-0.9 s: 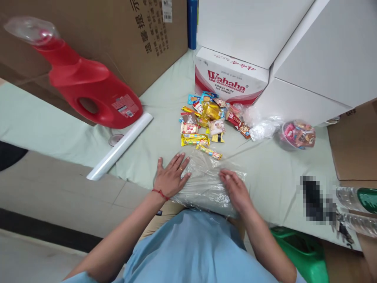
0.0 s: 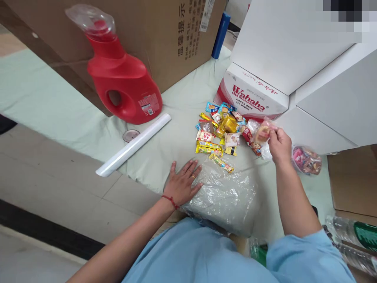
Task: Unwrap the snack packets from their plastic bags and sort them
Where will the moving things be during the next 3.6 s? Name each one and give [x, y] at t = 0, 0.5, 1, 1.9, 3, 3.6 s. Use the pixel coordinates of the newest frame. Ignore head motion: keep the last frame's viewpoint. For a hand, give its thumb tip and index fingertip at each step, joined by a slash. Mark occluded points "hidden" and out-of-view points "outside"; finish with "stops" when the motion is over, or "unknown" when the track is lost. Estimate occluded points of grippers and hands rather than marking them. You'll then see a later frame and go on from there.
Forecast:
pink and orange snack packet: [264, 131] [218, 188] [218, 185] hidden hidden hidden
white and red snack packet: [204, 136] [204, 136] [204, 136] [217, 185] [215, 192] [212, 189]
right hand: [269, 131]/[264, 130] [220, 181]/[215, 174] [218, 159]/[214, 154] [225, 183]/[222, 183] [220, 199]/[218, 184] [218, 195]/[215, 181]

